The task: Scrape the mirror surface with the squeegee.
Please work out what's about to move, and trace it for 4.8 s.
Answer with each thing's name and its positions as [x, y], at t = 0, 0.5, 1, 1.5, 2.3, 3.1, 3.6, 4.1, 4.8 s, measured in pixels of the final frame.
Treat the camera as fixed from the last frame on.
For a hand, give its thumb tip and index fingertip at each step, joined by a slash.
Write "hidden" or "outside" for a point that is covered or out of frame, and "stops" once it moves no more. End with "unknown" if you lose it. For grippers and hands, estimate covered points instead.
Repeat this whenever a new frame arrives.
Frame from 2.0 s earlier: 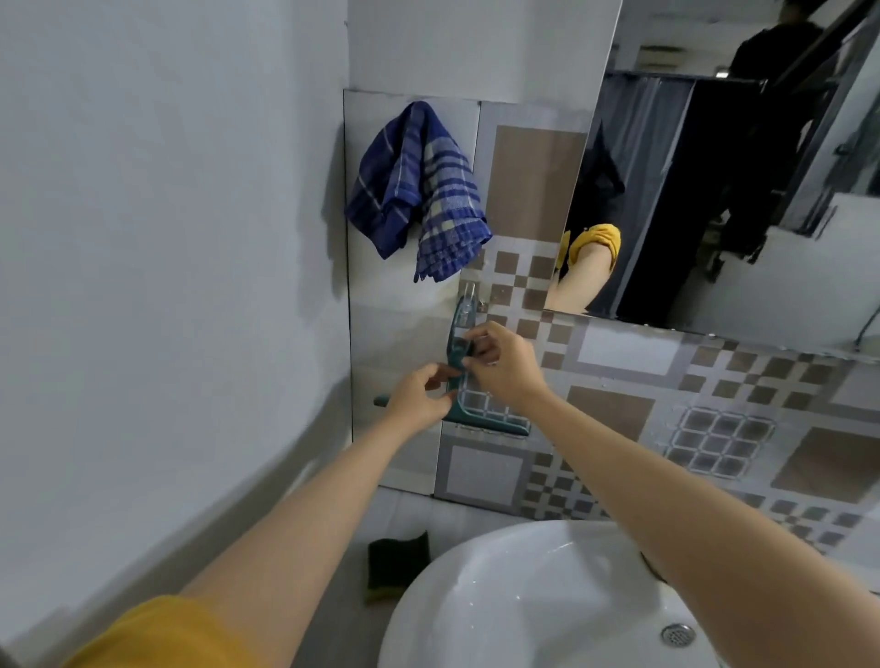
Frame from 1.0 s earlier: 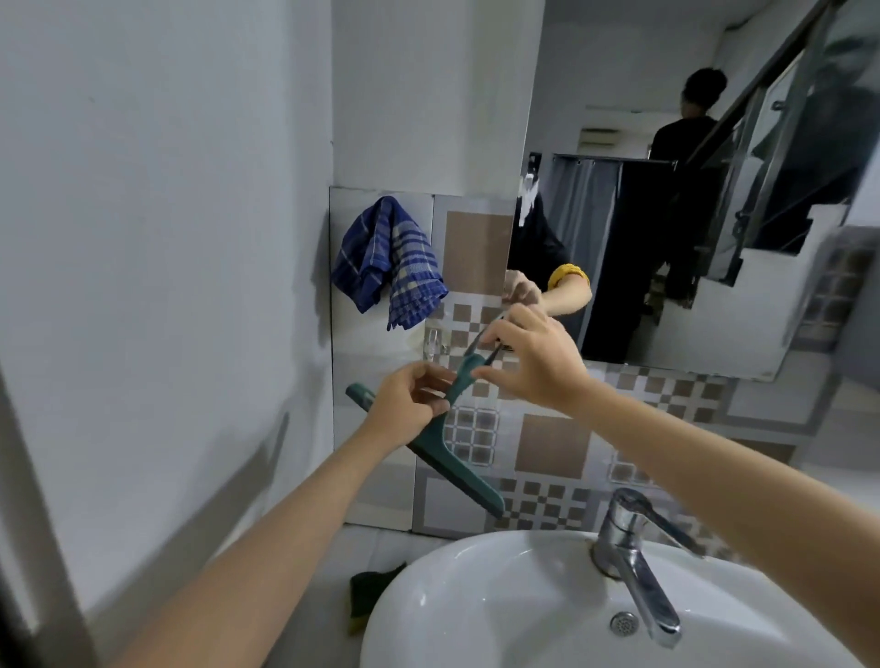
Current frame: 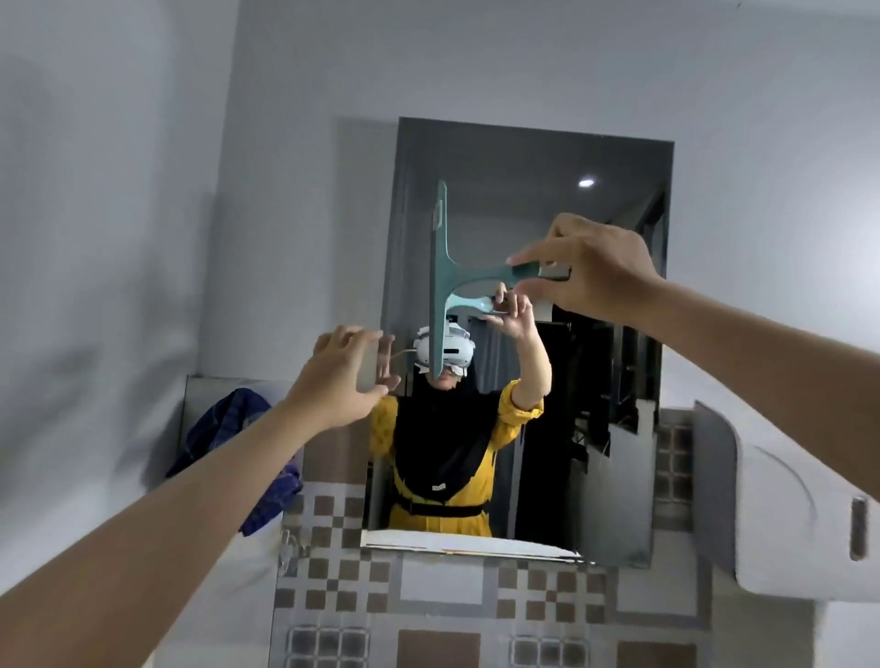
teal squeegee: [467, 275] [424, 176] [450, 184] [522, 191] [645, 209] [589, 255] [492, 274] [408, 276] [463, 274]
left hand: [388, 388]/[381, 331] [388, 386]/[389, 310] [404, 387]/[404, 313] [380, 383]/[381, 309] [375, 385]/[379, 311] [376, 380]/[378, 312] [378, 382]/[376, 312] [379, 383]/[375, 314] [383, 418]/[374, 347]
right hand: [515, 286]/[509, 258] [454, 166]/[450, 150] [481, 182]/[481, 166] [557, 195]/[558, 176] [677, 224]/[687, 217] [580, 262]/[590, 274] [478, 281]/[487, 297] [398, 293]/[409, 304] [488, 304]/[501, 286]

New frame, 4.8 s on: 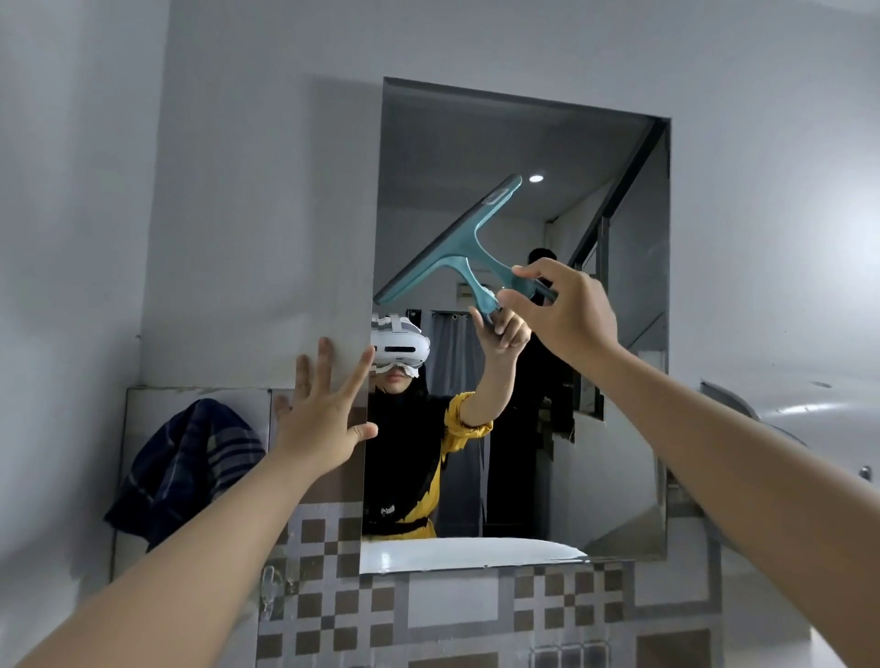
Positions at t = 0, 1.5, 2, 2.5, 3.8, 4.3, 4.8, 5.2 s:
teal squeegee: [476, 253] [611, 322] [507, 333] [436, 355] [626, 389] [625, 418] [567, 437] [491, 441]
left hand: [379, 425]/[367, 343] [376, 419]/[364, 342] [373, 470]/[364, 386] [372, 490]/[363, 393] [369, 501]/[361, 407] [371, 505]/[364, 408] [373, 515]/[362, 436] [373, 547]/[364, 456]
right hand: [503, 288]/[514, 268] [605, 339]/[615, 351] [489, 346]/[503, 361] [416, 393]/[436, 395] [658, 432]/[664, 412] [634, 463]/[651, 465] [548, 456]/[562, 471] [461, 457]/[474, 470]

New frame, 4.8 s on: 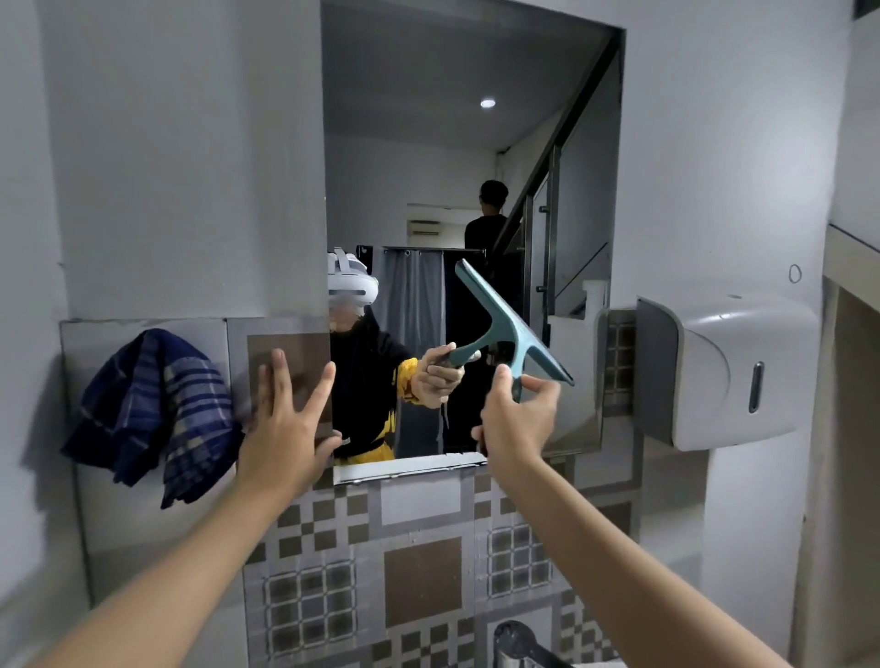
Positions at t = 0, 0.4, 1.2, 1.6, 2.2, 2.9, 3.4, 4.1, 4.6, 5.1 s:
teal squeegee: [521, 348] [452, 356] [400, 357] [425, 350] [507, 370] [567, 400] [571, 450] [530, 458] [400, 452] [365, 459]
left hand: [342, 432]/[326, 360] [344, 461]/[330, 379] [340, 458]/[324, 385] [339, 469]/[330, 399] [338, 472]/[330, 402] [335, 475]/[328, 405] [333, 475]/[329, 407] [336, 472]/[328, 405] [324, 475]/[325, 404] [288, 490]/[302, 405]
right hand: [505, 366]/[516, 379] [425, 372]/[437, 383] [395, 414]/[415, 407] [446, 402]/[461, 382] [537, 415]/[547, 394] [588, 451]/[603, 439] [576, 494]/[592, 494] [515, 476]/[519, 489] [368, 460]/[379, 475] [324, 485]/[339, 497]

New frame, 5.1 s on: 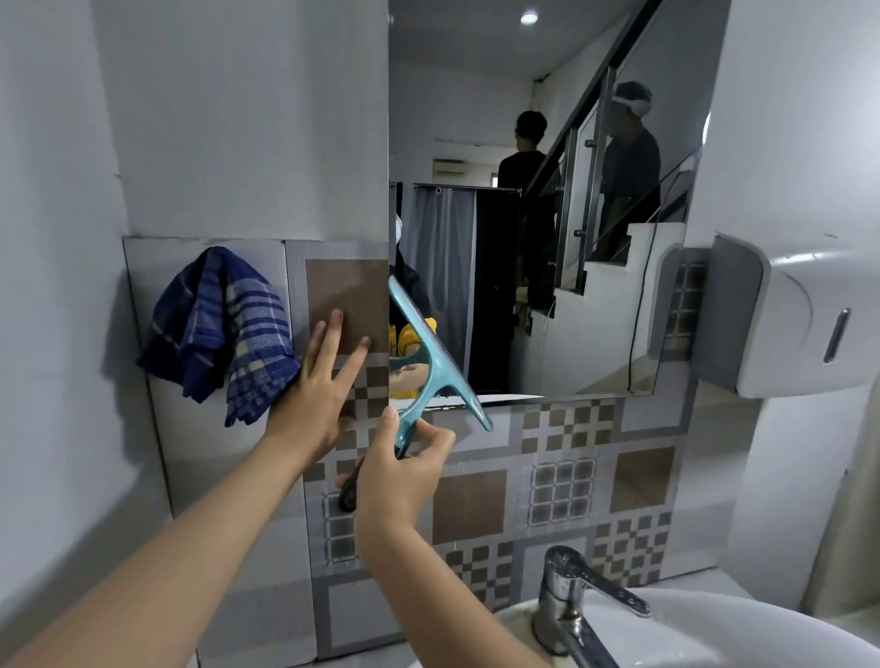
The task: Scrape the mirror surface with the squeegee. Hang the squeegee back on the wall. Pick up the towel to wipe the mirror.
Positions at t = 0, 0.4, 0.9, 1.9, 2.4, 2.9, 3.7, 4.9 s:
teal squeegee: [429, 387] [449, 405] [462, 413] [464, 471] [418, 527] [344, 521] [321, 531] [317, 521]
blue plaid towel: [220, 333] [220, 333] [220, 333] [220, 333] [220, 333] [220, 333] [220, 333] [257, 328]
left hand: [346, 416]/[360, 333] [347, 417]/[358, 342] [351, 419]/[359, 341] [448, 443]/[445, 392] [437, 542]/[460, 532] [359, 516]/[359, 486] [321, 539]/[311, 509] [194, 307]/[187, 291]
right hand: [390, 410]/[404, 422] [425, 457]/[442, 463] [447, 470]/[464, 473] [491, 529]/[506, 510] [522, 542]/[499, 491] [390, 417]/[398, 357] [320, 462]/[319, 416] [236, 271]/[222, 230]

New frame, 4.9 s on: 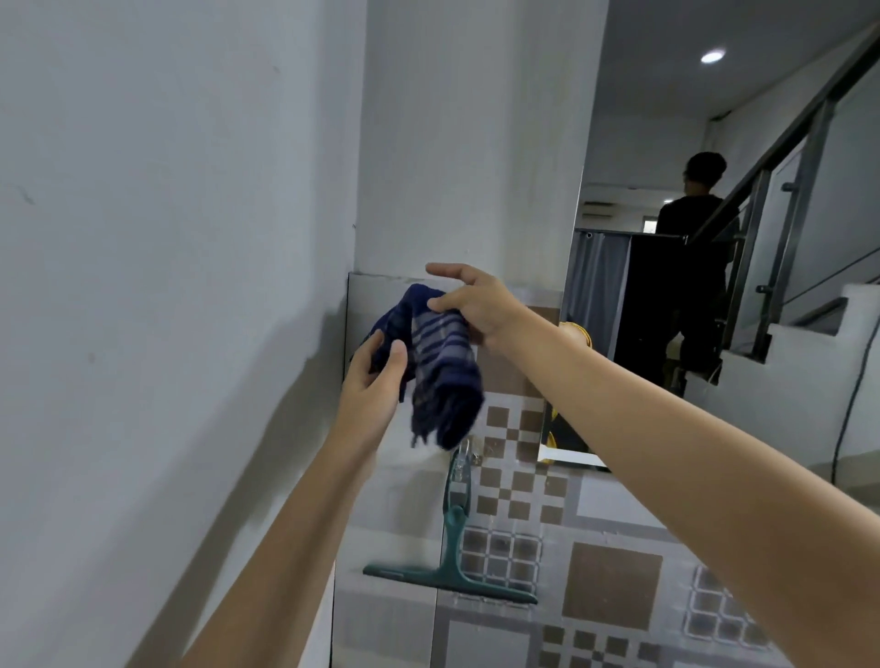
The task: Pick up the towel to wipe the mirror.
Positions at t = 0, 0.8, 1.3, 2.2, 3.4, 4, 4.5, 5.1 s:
blue plaid towel: [432, 358] [559, 371] [723, 405] outside outside outside [692, 51] outside
left hand: [401, 337]/[392, 322] [492, 284]/[488, 250] [737, 298]/[714, 217] outside [616, 269]/[603, 119] [583, 292]/[602, 144] [586, 281]/[598, 162] [579, 263]/[605, 158]
right hand: [429, 308]/[422, 272] [591, 278]/[577, 223] [843, 328]/outside outside outside outside [633, 85]/[634, 2] outside

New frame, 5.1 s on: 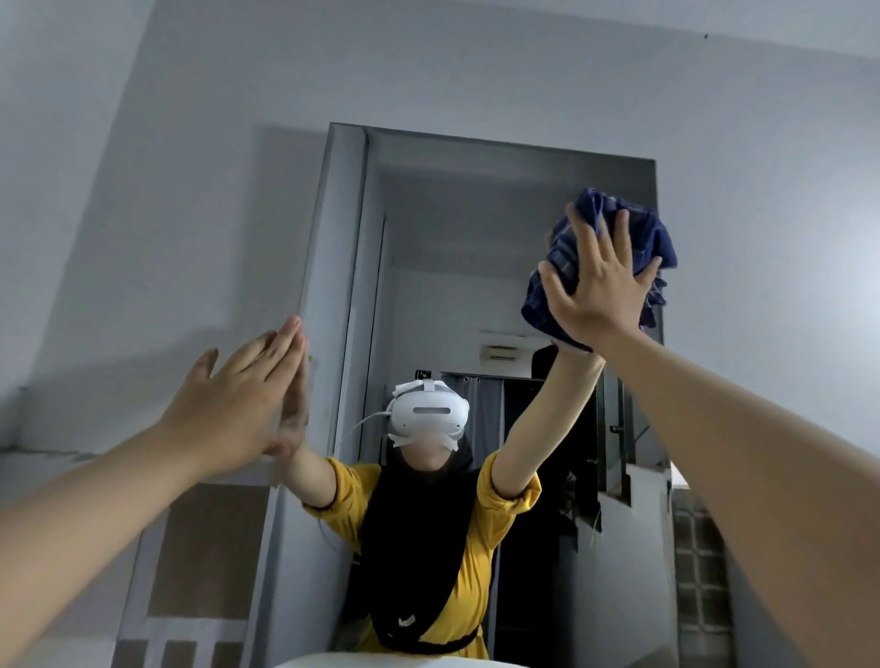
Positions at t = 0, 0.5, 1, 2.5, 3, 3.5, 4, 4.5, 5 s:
blue plaid towel: [601, 267] [528, 316] [371, 302] [514, 397] [328, 381] [477, 415] [631, 431] [464, 452] [341, 469]
left hand: [299, 430]/[301, 322] [282, 495]/[281, 378] [281, 508]/[280, 389] [270, 556]/[280, 458] [260, 615]/[267, 477] [260, 616]/[268, 478] [258, 620]/[269, 477] [265, 616]/[269, 476] [257, 629]/[263, 495]
right hand: [547, 260]/[573, 207] [478, 292]/[521, 257] [311, 344]/[310, 279] [454, 375]/[501, 333] [273, 421]/[262, 357] [433, 465]/[411, 403] [572, 436]/[601, 382] [394, 469]/[426, 409] [286, 525]/[276, 461]

